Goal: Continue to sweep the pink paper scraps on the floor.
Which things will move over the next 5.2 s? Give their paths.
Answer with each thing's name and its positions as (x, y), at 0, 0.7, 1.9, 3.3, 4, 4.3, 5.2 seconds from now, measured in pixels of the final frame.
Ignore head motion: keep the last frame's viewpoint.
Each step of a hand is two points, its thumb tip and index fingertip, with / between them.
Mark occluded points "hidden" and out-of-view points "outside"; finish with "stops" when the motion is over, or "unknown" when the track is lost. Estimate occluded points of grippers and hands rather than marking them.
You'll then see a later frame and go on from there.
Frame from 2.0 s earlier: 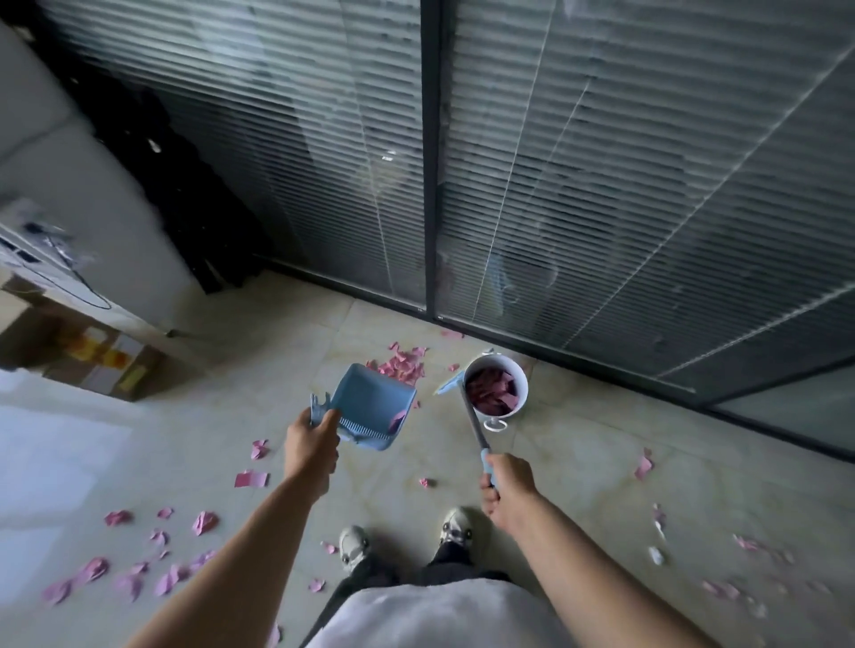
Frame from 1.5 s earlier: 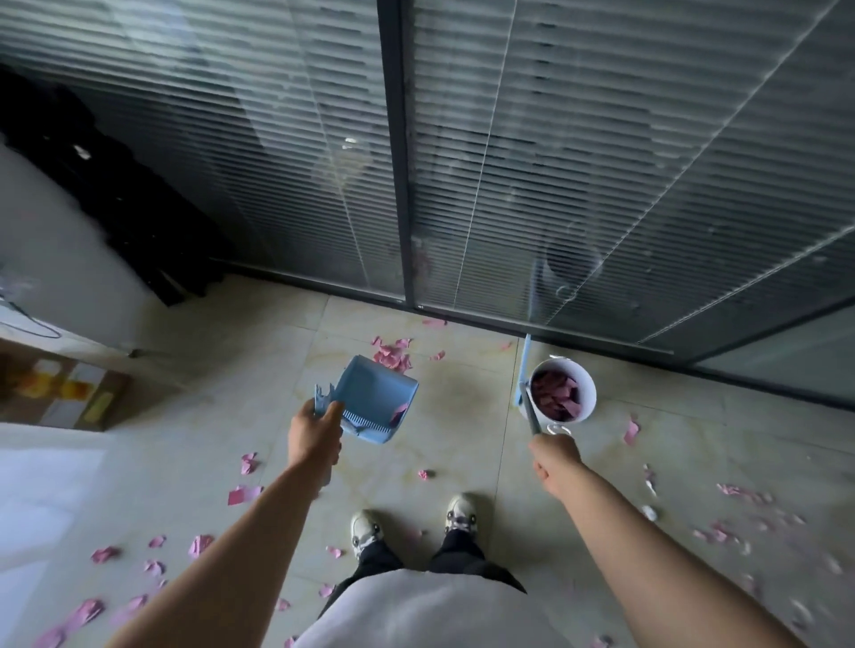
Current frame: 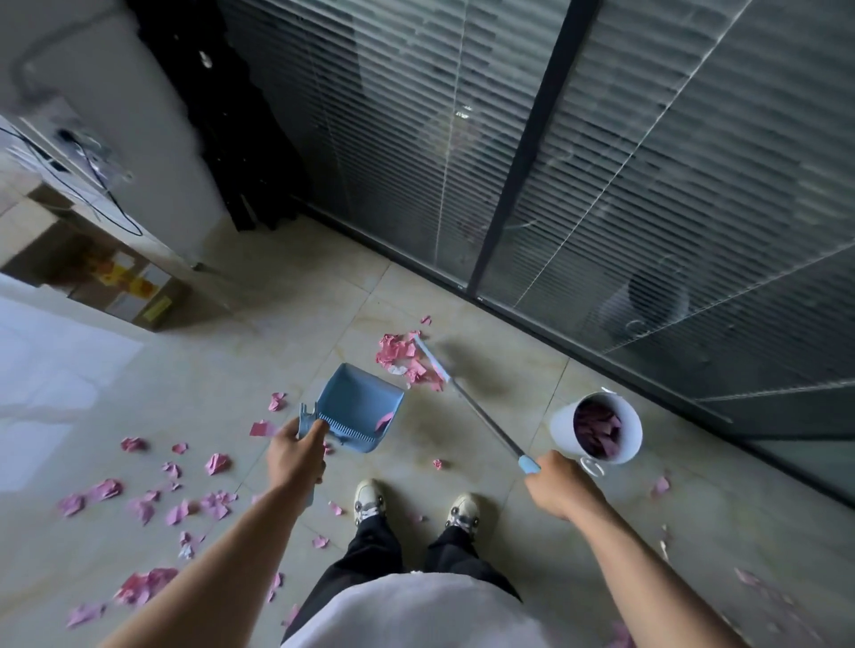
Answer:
blue long-handled dustpan: (357, 408) (332, 430) (271, 489) (336, 457) (342, 468) (341, 478) (307, 490)
blue broom with metal handle: (457, 387) (426, 385) (449, 429) (385, 499) (459, 557) (454, 571) (343, 599)
pile of pink paper scraps: (405, 358) (380, 380) (427, 445) (353, 455) (349, 472) (348, 481) (316, 492)
left hand: (325, 423)/(329, 428) (262, 471)/(262, 474) (221, 544)/(228, 557) (307, 453)/(308, 462) (312, 454)/(310, 458) (307, 461)/(304, 464) (277, 471)/(286, 456)
right hand: (535, 471)/(543, 482) (507, 450)/(508, 441) (573, 454)/(564, 455) (433, 597)/(436, 608) outside outside outside

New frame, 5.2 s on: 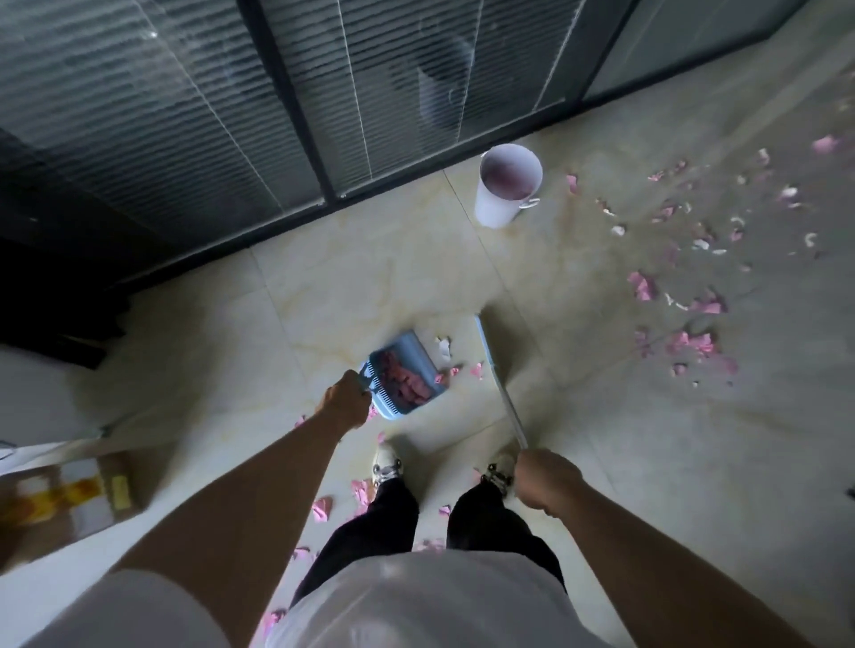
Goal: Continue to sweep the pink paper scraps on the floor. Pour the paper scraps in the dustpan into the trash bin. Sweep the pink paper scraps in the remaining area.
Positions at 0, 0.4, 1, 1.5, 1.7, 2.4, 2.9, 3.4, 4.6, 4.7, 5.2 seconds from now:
blue long-handled dustpan: (399, 377) (400, 378) (437, 372) (572, 212) (609, 125) (587, 46) (590, 44) (610, 10) (225, 618) outside outside
blue broom with metal handle: (498, 381) (450, 403) (550, 355) (635, 299) (638, 289) (637, 252) (634, 260) (646, 269) (446, 401) (418, 434) (296, 546)
pile of pink paper scraps: (405, 381) (407, 380) (445, 370) (579, 210) (615, 125) (595, 51) (509, 181) (509, 181) (509, 181) (509, 181) hidden
left hand: (366, 389)/(358, 381) (369, 398)/(361, 387) (437, 327)/(423, 324) (558, 147)/(534, 183) (617, 128)/(595, 152) (632, 187)/(602, 180) (605, 234)/(586, 216) (636, 225)/(616, 196) (350, 578)/(313, 567) (322, 625)/(282, 622) outside
right hand: (539, 478)/(535, 463) (523, 487)/(522, 466) (608, 469)/(609, 461) (691, 373)/(683, 370) (693, 360)/(684, 359) (689, 340)/(679, 347) (698, 349)/(679, 351) (700, 347)/(689, 350) (518, 406)/(522, 417) (471, 430)/(474, 445) (368, 522)/(370, 503)

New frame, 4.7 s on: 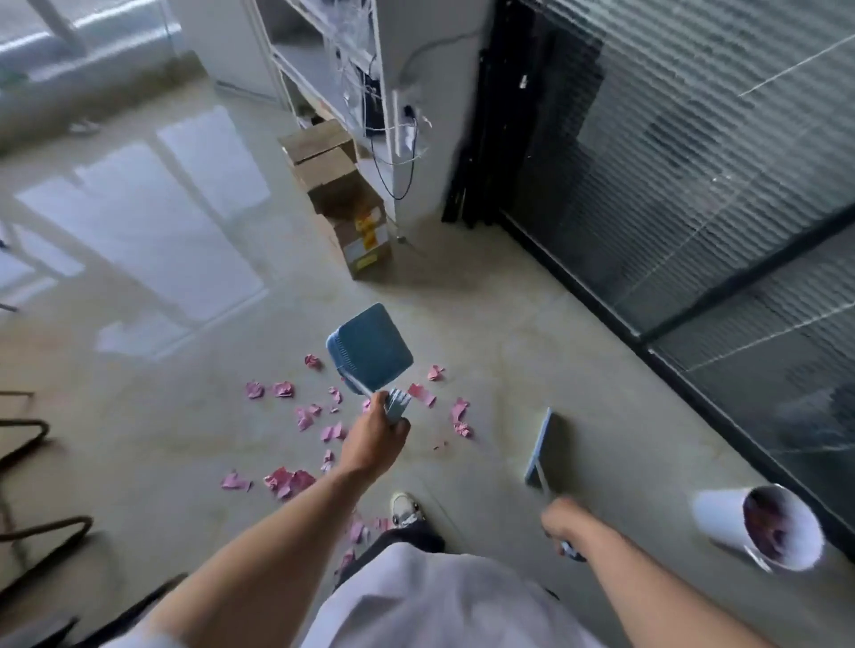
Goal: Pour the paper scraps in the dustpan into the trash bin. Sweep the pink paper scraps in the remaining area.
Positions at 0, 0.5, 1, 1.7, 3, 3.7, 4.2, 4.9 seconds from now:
blue long-handled dustpan: (369, 350) (251, 383) (265, 391) (294, 491) (586, 472) (610, 504) (596, 559) (578, 544)
blue broom with metal handle: (540, 468) (418, 390) (406, 306) (324, 307) (482, 395) (470, 333) (530, 434) (565, 495)
pile of pink paper scraps: (321, 428) (321, 428) (321, 428) (321, 428) (482, 418) (497, 431) (507, 484) (535, 540)
left hand: (406, 422)/(398, 393) (296, 415)/(280, 408) (294, 391)/(278, 399) (307, 523)/(321, 523) (628, 510)/(632, 513) (658, 545)/(666, 552) (617, 583)/(602, 597) (589, 584)/(587, 591)
right hand: (558, 519)/(554, 524) (454, 441)/(459, 441) (462, 303)/(460, 311) (373, 286)/(382, 291) (499, 319)/(487, 328) (525, 307)/(519, 308) (584, 400)/(585, 403) (616, 424)/(620, 427)

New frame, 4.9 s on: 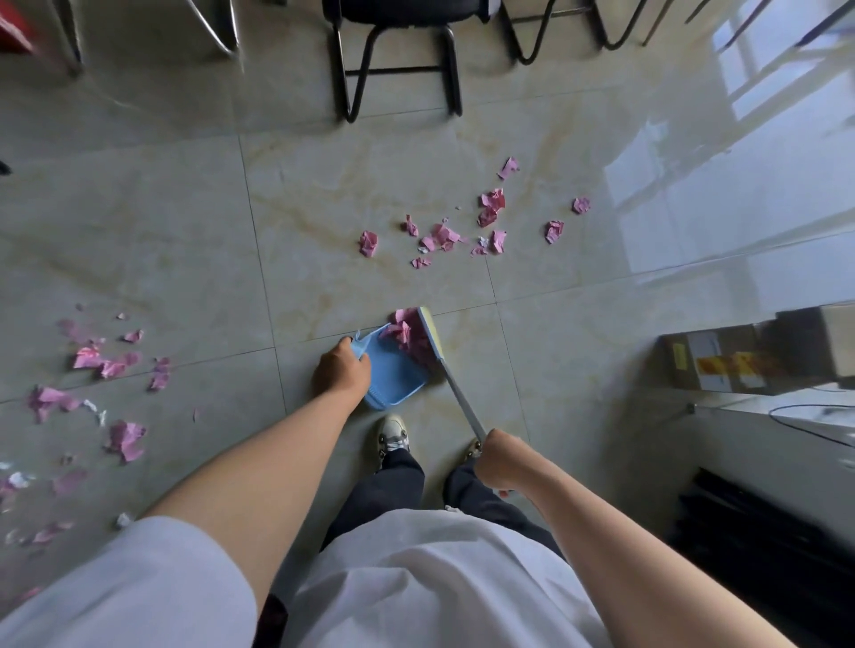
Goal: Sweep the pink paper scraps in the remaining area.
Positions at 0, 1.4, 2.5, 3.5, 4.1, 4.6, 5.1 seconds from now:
blue long-handled dustpan: (390, 367) (373, 394) (294, 398) (450, 218) (556, 111) (533, 120) (477, 170)
blue broom with metal handle: (446, 370) (429, 378) (346, 395) (611, 178) (714, 121) (658, 105) (578, 111)
pile of pink paper scraps: (410, 333) (365, 377) (292, 391) (421, 224) (516, 131) (496, 140) (446, 187)
left hand: (360, 355)/(353, 354) (344, 396)/(334, 391) (265, 423)/(259, 429) (402, 241)/(392, 260) (503, 134)/(499, 153) (485, 154)/(482, 171) (440, 196)/(434, 212)
right hand: (492, 463)/(484, 467) (525, 470)/(515, 473) (454, 438)/(446, 437) (623, 268)/(620, 276) (704, 164)/(693, 173) (655, 157)/(643, 174) (591, 169)/(598, 161)

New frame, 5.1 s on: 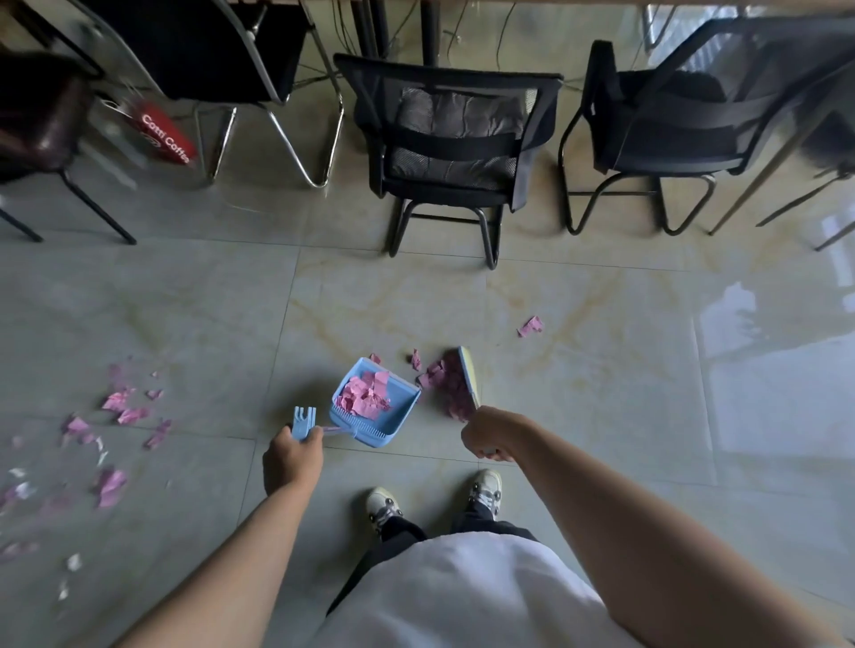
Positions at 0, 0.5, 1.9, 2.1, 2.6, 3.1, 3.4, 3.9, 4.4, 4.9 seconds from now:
blue long-handled dustpan: (373, 404) (365, 408) (282, 447) (252, 471) (236, 484) (266, 460) (276, 454) (276, 467) (274, 474) (276, 474)
blue broom with metal handle: (472, 382) (440, 385) (379, 376) (340, 392) (316, 390) (312, 433) (311, 443) (350, 405) (307, 475) (299, 466)
pile of pink paper scraps: (365, 394) (357, 400) (273, 439) (243, 463) (229, 475) (269, 447) (278, 443) (276, 457) (275, 468) (276, 479)
left hand: (315, 429)/(311, 439) (305, 434)/(299, 444) (208, 506)/(204, 519) (183, 524)/(179, 536) (198, 512)/(199, 516) (243, 492)/(240, 495) (259, 479)/(254, 483) (240, 501)/(236, 502) (249, 496)/(242, 497) (243, 510)/(237, 512)
right hand: (473, 443)/(472, 444) (506, 440)/(505, 441) (418, 434)/(424, 428) (394, 458)/(397, 435) (384, 448)/(389, 440) (380, 484)/(385, 478) (399, 481)/(404, 483) (418, 474)/(422, 468) (379, 530)/(379, 518) (393, 493)/(393, 487)

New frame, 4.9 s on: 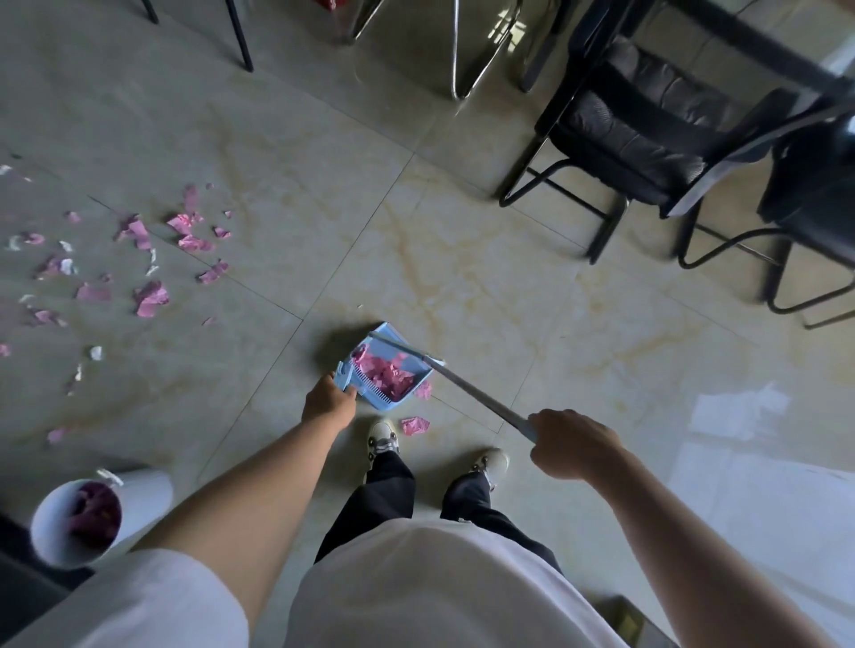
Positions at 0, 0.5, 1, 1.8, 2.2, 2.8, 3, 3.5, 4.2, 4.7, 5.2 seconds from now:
blue long-handled dustpan: (386, 367) (341, 375) (271, 399) (368, 486) (356, 529) (330, 533) (319, 528) (255, 531) (250, 526) (203, 564) (163, 593)
blue broom with metal handle: (445, 373) (428, 313) (388, 324) (505, 493) (486, 529) (392, 567) (395, 544) (364, 474) (280, 491) (248, 458) (197, 556)
pile of pink paper scraps: (385, 371) (340, 377) (270, 402) (368, 490) (354, 532) (327, 534) (316, 531) (252, 535) (249, 528) (203, 564) (163, 595)
left hand: (349, 386)/(336, 385) (296, 399)/(287, 399) (229, 429)/(222, 428) (302, 506)/(289, 504) (305, 540)/(294, 536) (281, 542)/(270, 535) (273, 541)/(265, 536) (206, 551)/(207, 547) (197, 551)/(192, 550) (148, 618)/(156, 613) (141, 635)/(146, 629)
right hand: (546, 441)/(536, 433) (478, 381)/(481, 380) (471, 386)/(473, 376) (594, 602)/(582, 576) outside/(537, 644) outside outside (429, 565)/(432, 561) (387, 520)/(389, 515) (345, 499)/(344, 483) (300, 522)/(308, 523)

